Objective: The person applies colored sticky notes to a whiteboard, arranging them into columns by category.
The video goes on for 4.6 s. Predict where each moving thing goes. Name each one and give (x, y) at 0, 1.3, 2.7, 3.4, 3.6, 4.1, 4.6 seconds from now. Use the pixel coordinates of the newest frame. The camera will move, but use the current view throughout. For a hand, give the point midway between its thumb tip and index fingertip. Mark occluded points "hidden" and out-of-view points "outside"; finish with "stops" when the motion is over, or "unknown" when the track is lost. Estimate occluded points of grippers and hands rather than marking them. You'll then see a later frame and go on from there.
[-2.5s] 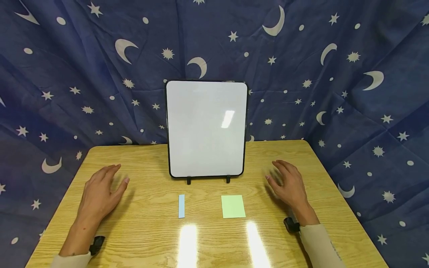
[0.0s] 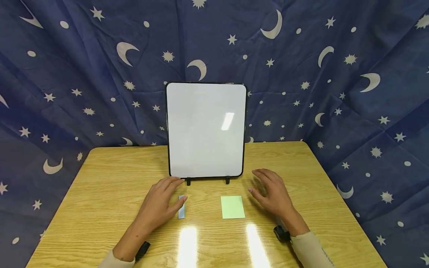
left hand: (185, 189) (213, 199) (228, 210) (228, 211) (228, 211) (227, 211) (225, 209)
right hand: (251, 180) (241, 192) (234, 209) unknown

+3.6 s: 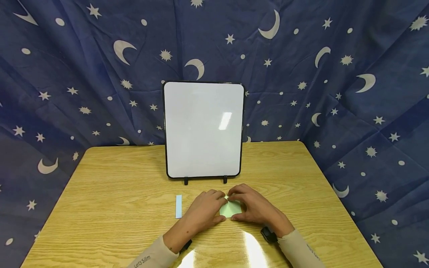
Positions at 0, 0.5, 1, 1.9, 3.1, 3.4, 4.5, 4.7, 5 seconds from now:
green square sticky note: (230, 207) (231, 206) (228, 204) (228, 200) (228, 199) (228, 198) (228, 194) stops
left hand: (226, 210) (224, 211) (223, 208) (230, 223) stops
right hand: (228, 209) (230, 208) (232, 210) (229, 200) (230, 201) (230, 199) (230, 193) stops

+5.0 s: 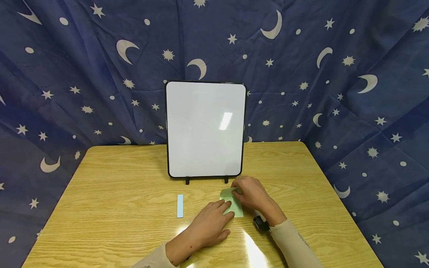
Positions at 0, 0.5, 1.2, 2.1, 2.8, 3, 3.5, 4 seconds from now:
green square sticky note: (229, 193) (230, 181) (232, 173) (227, 152) (226, 137) (225, 132) (223, 124) (222, 119)
right hand: (232, 191) (236, 182) (235, 174) (231, 151) (230, 137) (230, 133) (228, 125) (228, 121)

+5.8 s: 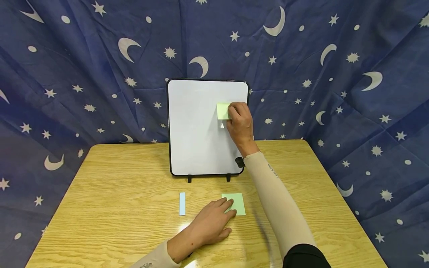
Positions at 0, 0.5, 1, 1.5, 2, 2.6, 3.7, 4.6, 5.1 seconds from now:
left hand: (233, 220) (233, 220) (233, 220) (233, 221) (233, 220) (233, 220) (233, 220) (227, 187) (225, 159)

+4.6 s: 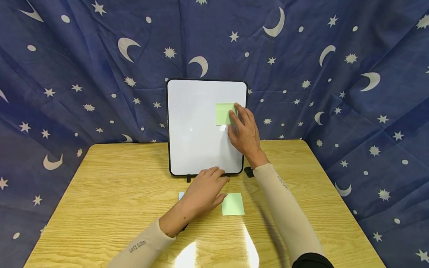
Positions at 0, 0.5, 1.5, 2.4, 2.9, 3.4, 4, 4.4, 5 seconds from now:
left hand: (226, 186) (224, 159) (229, 124) (231, 116) (230, 116) (224, 117) (218, 119) unknown

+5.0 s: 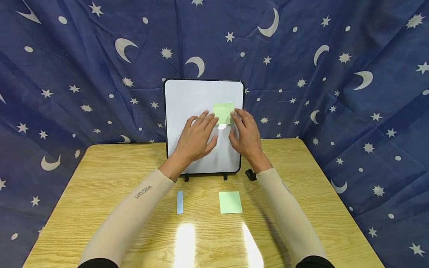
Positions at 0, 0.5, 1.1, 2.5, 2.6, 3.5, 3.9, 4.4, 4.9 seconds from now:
left hand: (216, 127) (214, 139) (213, 155) (223, 197) (223, 199) (224, 205) (226, 207) (224, 208) (223, 204)
right hand: (231, 121) (230, 129) (233, 141) (227, 185) (227, 188) (227, 205) (227, 205) (228, 205) (233, 204)

